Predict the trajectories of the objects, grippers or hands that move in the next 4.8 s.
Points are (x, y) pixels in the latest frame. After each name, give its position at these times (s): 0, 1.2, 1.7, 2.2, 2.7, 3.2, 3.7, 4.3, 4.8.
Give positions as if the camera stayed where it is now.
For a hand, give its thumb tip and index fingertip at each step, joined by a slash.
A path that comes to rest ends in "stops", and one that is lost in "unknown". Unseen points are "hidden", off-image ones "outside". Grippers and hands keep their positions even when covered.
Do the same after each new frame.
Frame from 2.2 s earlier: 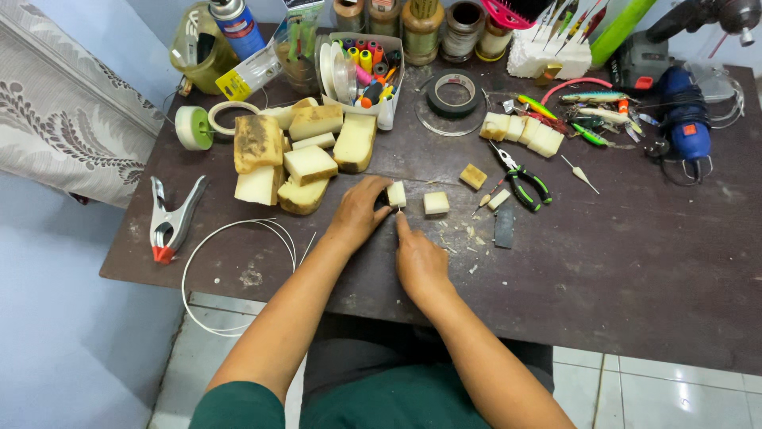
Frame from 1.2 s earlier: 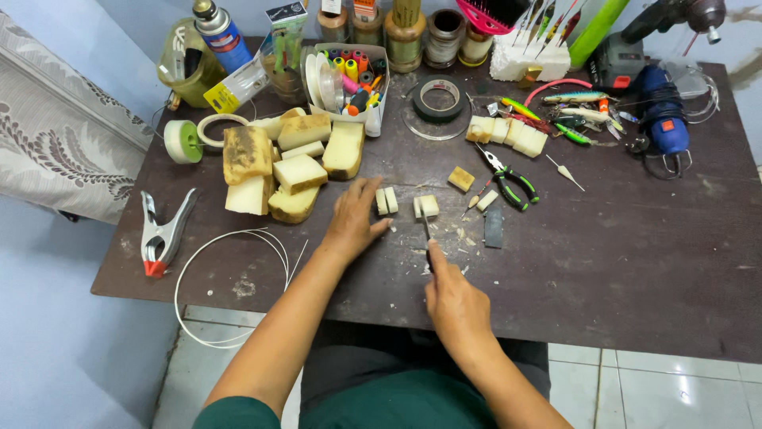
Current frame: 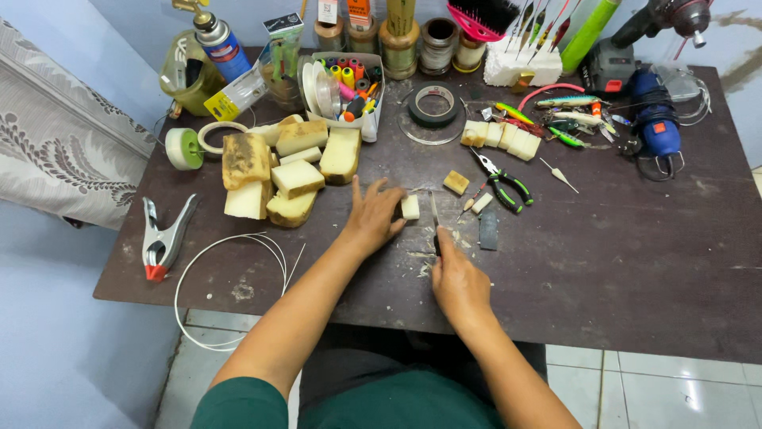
red utility knife: (437, 240) (414, 220) (415, 220) (413, 219) (414, 230) (421, 251) (432, 252) (455, 249) (459, 250)
left hand: (402, 225)/(404, 194) (402, 221)/(407, 197) (401, 220)/(408, 198) (401, 219)/(406, 200) (401, 220)/(406, 200) (399, 220)/(405, 199) (414, 225)/(377, 177) (424, 212)/(415, 186) (425, 221)/(386, 179)
right hand: (440, 262)/(438, 230) (420, 260)/(415, 226) (421, 257)/(415, 225) (422, 252)/(414, 222) (422, 266)/(415, 235) (428, 289)/(422, 256) (435, 288)/(437, 248) (456, 277)/(458, 240) (461, 277)/(461, 241)

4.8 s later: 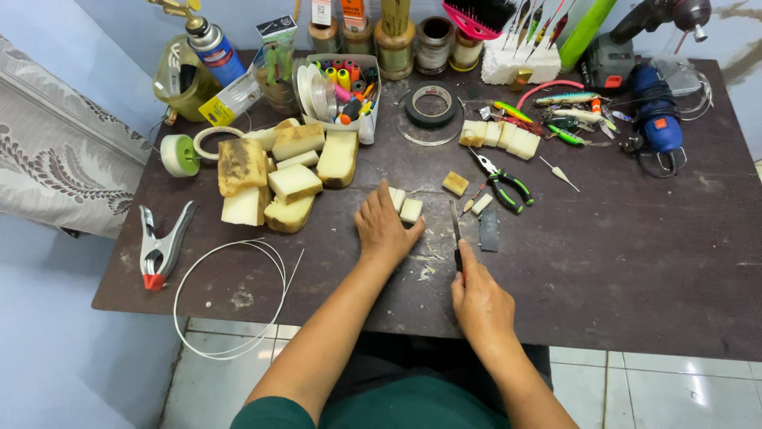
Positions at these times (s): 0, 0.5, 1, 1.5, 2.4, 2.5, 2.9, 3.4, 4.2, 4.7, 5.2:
red utility knife: (458, 253) (479, 264) (491, 266) (492, 266) (505, 260) (529, 251) (517, 211) (525, 212) (548, 234) (547, 243) (544, 247)
small cream foam block: (396, 198) (400, 188) (427, 157) (448, 147) (461, 145) (458, 146) (449, 152) stops
small cream foam block: (411, 210) (407, 205) (437, 167) (460, 157) (472, 156) (472, 158) (466, 162) stops
large brown-stained foam block: (242, 166) (242, 166) (242, 166) (242, 166) (242, 166) (242, 166) (242, 166) (242, 166) (237, 165) (320, 195) (387, 225)
left hand: (424, 224)/(384, 182) (410, 218)/(390, 169) (442, 176)/(420, 148) (471, 164)/(438, 140) (487, 167)/(452, 140) (489, 168)/(453, 131) (480, 195)/(456, 150) (390, 251)/(372, 215) (270, 171)/(213, 148) (336, 206)/(298, 168) (408, 239)/(387, 197)
right hand: (461, 280)/(461, 244) (474, 278)/(481, 241) (490, 277)/(503, 247) (491, 278)/(504, 248) (502, 272)/(503, 254) (519, 262)/(523, 247) (504, 221)/(524, 206) (511, 224)/(526, 207) (535, 241)/(555, 223) (536, 248)/(547, 235) (520, 248)/(518, 244)

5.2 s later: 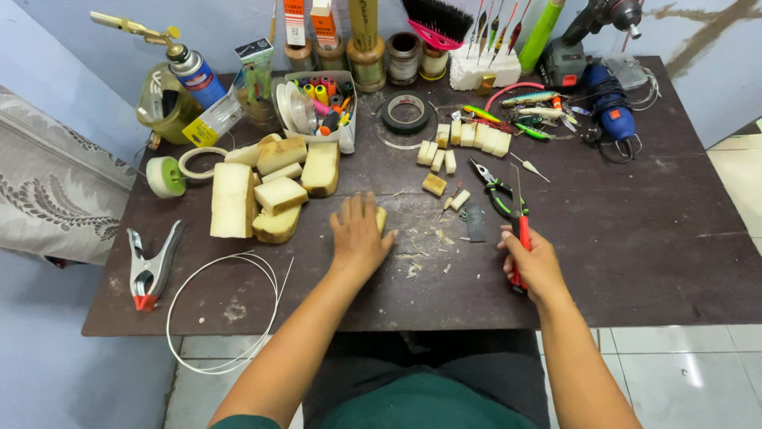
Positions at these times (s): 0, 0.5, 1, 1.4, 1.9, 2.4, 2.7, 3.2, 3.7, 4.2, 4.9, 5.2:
red utility knife: (523, 231) (530, 234) (524, 233) (498, 245) (480, 249) (433, 248) (418, 237) (414, 231) (415, 232) (414, 230) (411, 225) (410, 222)
small brown-faced foam block: (435, 185) (432, 184) (412, 216) stops
large brown-stained foam block: (374, 220) (351, 225) stops
left hand: (395, 237)/(372, 198) (437, 197)/(423, 178) (411, 237)/(409, 205) (412, 227)/(414, 204) (407, 234)/(392, 207) (408, 235)/(401, 201) (403, 227)/(403, 207) stops
right hand: (501, 234)/(499, 231) (516, 234)/(511, 230) (513, 239)/(516, 228) (491, 253)/(493, 242) (474, 260)/(474, 247) (432, 265)/(439, 239) (422, 268)/(417, 235) (419, 264)/(413, 233) (419, 264)/(413, 232) (419, 263)/(413, 232) (417, 259)/(411, 228) (418, 256)/(410, 226)

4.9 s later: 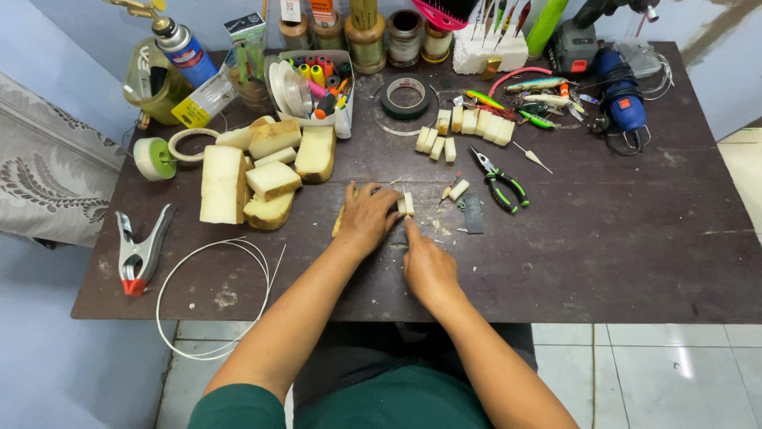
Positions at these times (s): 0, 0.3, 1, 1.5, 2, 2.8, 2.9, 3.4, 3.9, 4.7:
red utility knife: (407, 217) (406, 214) (408, 217) (407, 217) (408, 217) (412, 245) (414, 244) (421, 255) (486, 255) (509, 252)
small brown-faced foam block: (406, 205) (406, 203) (407, 207) (406, 205) (408, 206) (406, 211) (406, 210) (409, 210) (422, 210) (469, 144)
left hand: (396, 216)/(400, 200) (397, 215)/(400, 199) (401, 218)/(402, 200) (400, 218)/(401, 200) (402, 217)/(401, 200) (397, 215)/(397, 197) (395, 214)/(396, 196) (395, 228)/(393, 201) (423, 224)/(421, 196) (461, 149)/(471, 133)
right hand: (412, 252)/(407, 220) (413, 250)/(406, 218) (413, 252)/(408, 220) (413, 251)/(407, 221) (413, 253)/(408, 222) (420, 281)/(413, 249) (422, 282)/(415, 251) (424, 279)/(421, 242) (481, 269)/(491, 232) (507, 263)/(524, 232)

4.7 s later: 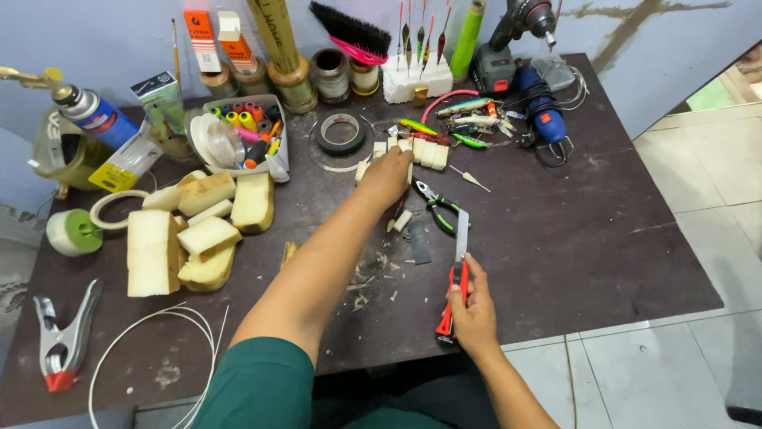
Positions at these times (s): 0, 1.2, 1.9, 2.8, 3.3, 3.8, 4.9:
red utility knife: (457, 278) (459, 273) (457, 274) (460, 274) (459, 273) (404, 275) (393, 250)
narrow cream foam piece: (402, 220) (402, 220) (405, 222) (397, 176) stops
large brown-stained foam block: (290, 254) (290, 254) (290, 254) (290, 254) (312, 258) (319, 239) (359, 247)
left hand: (402, 178)/(409, 161) (408, 185)/(412, 167) (399, 231)/(398, 217) (345, 169)/(338, 148) (328, 301)/(296, 257) (264, 251)/(308, 242) (338, 256)/(337, 248)
right hand: (456, 290)/(468, 256) (455, 287)/(469, 255) (455, 289)/(469, 257) (456, 287)/(471, 258) (457, 286)/(469, 255) (406, 286)/(405, 263) (376, 259)/(381, 252)

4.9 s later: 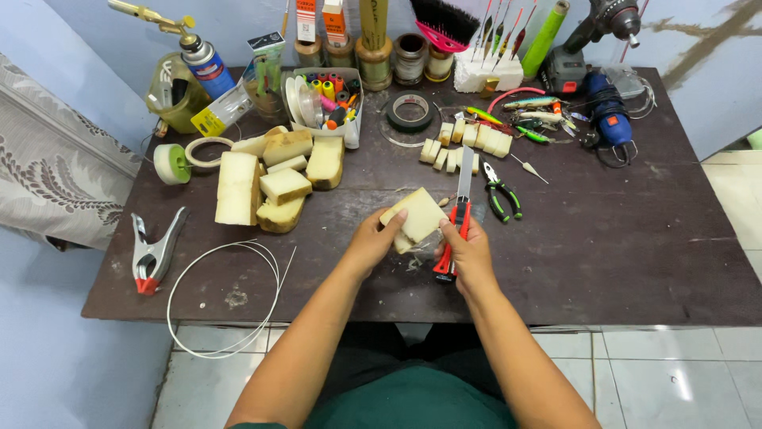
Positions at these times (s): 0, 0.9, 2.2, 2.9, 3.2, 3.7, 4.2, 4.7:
red utility knife: (458, 216) (463, 240) (454, 253) (443, 257) (443, 255) (442, 249) (414, 241) (413, 244)
large brown-stained foam block: (414, 219) (389, 196) (397, 214) (390, 214) (399, 208) (394, 214) (398, 212) (400, 211)
left hand: (407, 213)/(403, 210) (374, 194)/(369, 193) (395, 236)/(400, 200) (392, 195)/(376, 204) (400, 218)/(390, 195) (401, 241)/(384, 205) (396, 213)/(391, 196) (396, 212)/(397, 197)
right hand: (441, 222)/(446, 217) (458, 240)/(458, 238) (453, 259)/(452, 243) (441, 268)/(446, 242) (440, 268)/(444, 243) (441, 262)/(444, 238) (420, 270)/(417, 229) (418, 277)/(415, 236)

